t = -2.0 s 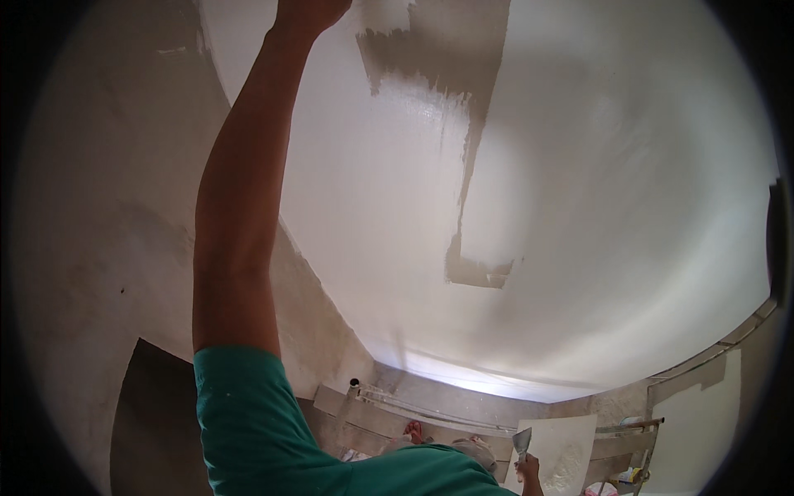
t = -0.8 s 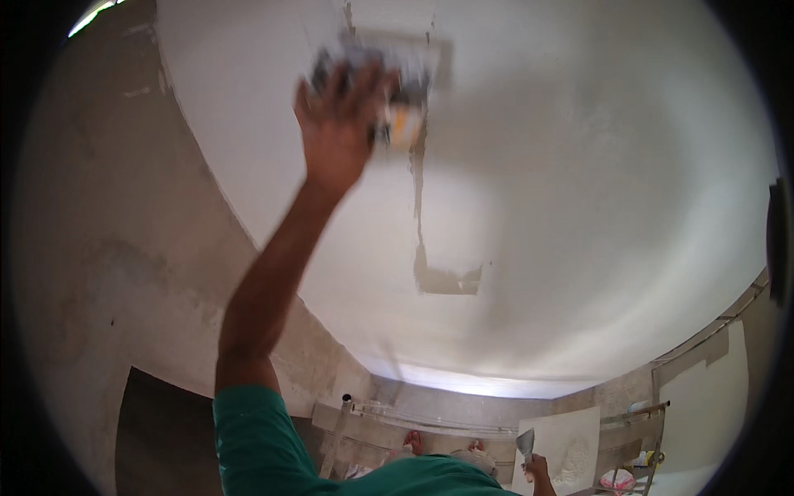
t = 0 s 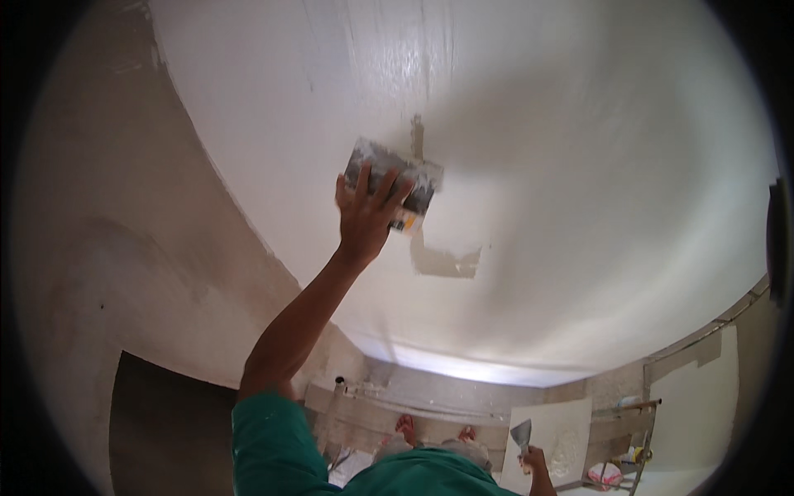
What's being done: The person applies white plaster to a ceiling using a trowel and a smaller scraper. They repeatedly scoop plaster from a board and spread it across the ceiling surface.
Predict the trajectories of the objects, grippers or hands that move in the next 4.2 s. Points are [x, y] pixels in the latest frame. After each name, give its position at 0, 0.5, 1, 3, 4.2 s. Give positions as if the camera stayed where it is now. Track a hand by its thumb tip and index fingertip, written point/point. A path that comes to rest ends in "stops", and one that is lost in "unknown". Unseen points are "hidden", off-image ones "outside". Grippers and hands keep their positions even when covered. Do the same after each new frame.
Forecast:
wide trowel with orange and black handle: [392, 184] [394, 213] [395, 238] [299, 209] [304, 120]
small metal scraper: [522, 438] [518, 440] [524, 440] [450, 346] [506, 418]
left hand: [382, 200]/[407, 177] outside [390, 251]/[408, 232] [305, 229]/[302, 212] [301, 139]/[315, 106]
right hand: [519, 455]/[518, 452] [508, 453]/[512, 459] [518, 453]/[520, 459] [458, 366]/[461, 347] [503, 436]/[508, 434]

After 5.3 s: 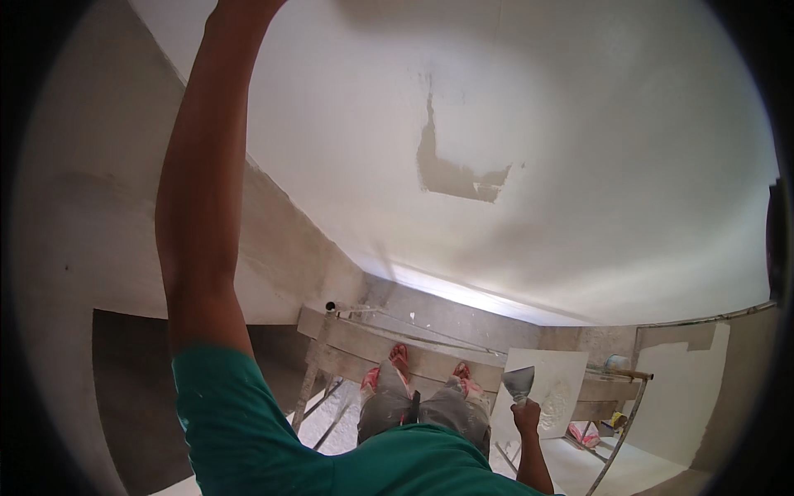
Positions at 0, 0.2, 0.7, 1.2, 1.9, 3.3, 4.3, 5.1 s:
wide trowel with orange and black handle: hidden hidden [429, 190] [397, 70] [450, 54] hidden [446, 250] [473, 309]
small metal scraper: [519, 387] [531, 386] [542, 393] [532, 373] [526, 381] hidden [530, 314] [514, 272]
left hand: outside [349, 22]/outside [430, 207]/[444, 188] [396, 97]/[410, 51] [421, 71]/[466, 33] outside [452, 267]/[439, 252] [468, 326]/[464, 315]
right hand: [515, 406]/[520, 406] [528, 405]/[532, 405] [539, 410]/[543, 410] [530, 390]/[534, 392] [524, 401]/[528, 402] [486, 435]/[490, 429] [529, 337]/[532, 335] [519, 291]/[521, 277]

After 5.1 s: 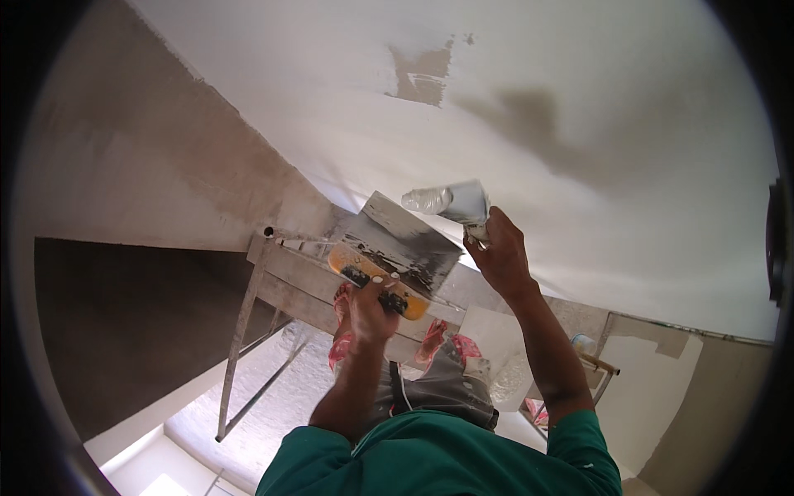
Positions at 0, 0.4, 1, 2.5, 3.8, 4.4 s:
wide trowel with orange and black handle: [395, 254] [369, 231] [414, 105] [436, 60] hidden [404, 148]
small metal scraper: [464, 207] [462, 240] [499, 345] [499, 344] [491, 340] [495, 346]
left hand: [385, 278]/[381, 261] [362, 268]/[349, 242] [412, 127]/[427, 98] [425, 84]/[455, 61] [420, 2]/outside [397, 164]/[416, 149]
right hand: [468, 237]/[473, 215] [476, 259]/[473, 235] [502, 363]/[506, 357] [495, 363]/[501, 362] [486, 355]/[491, 356] [491, 364]/[496, 365]

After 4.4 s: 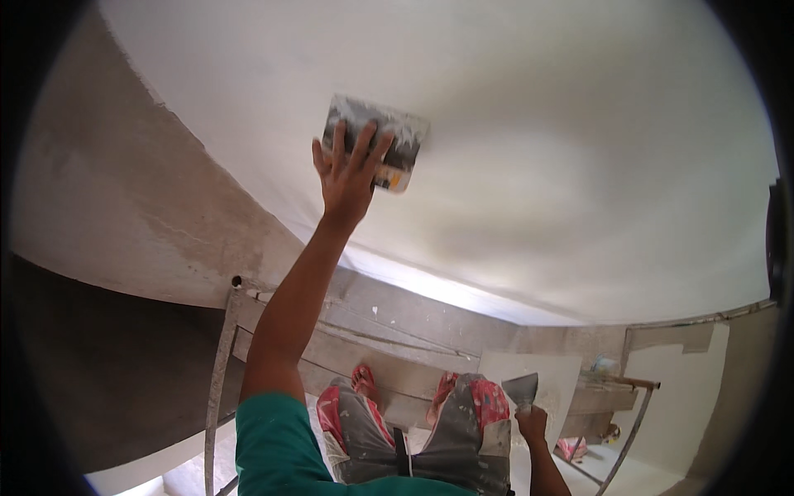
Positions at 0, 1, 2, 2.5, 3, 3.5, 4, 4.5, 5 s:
wide trowel with orange and black handle: [375, 140] [398, 133] [299, 36] [278, 13] [341, 10] [361, 211] [387, 285] outside [295, 19]
small metal scraper: [521, 392] [519, 394] [528, 397] [523, 395] [523, 396] [522, 356] [469, 279] [506, 308] [523, 369]
left hand: [368, 164]/[390, 138] [392, 155]/[418, 127] [300, 69]/[300, 16] [275, 43]/outside [308, 25]/outside [373, 241]/[360, 218] [386, 335]/[395, 312] outside [290, 43]/[288, 3]
right hand: [518, 414]/[525, 414] [514, 411]/[521, 413] [522, 417]/[528, 417] [519, 414]/[524, 414] [519, 417]/[524, 416] [520, 385]/[527, 384] [491, 328]/[494, 309] [501, 349]/[507, 338] [515, 395]/[519, 397]

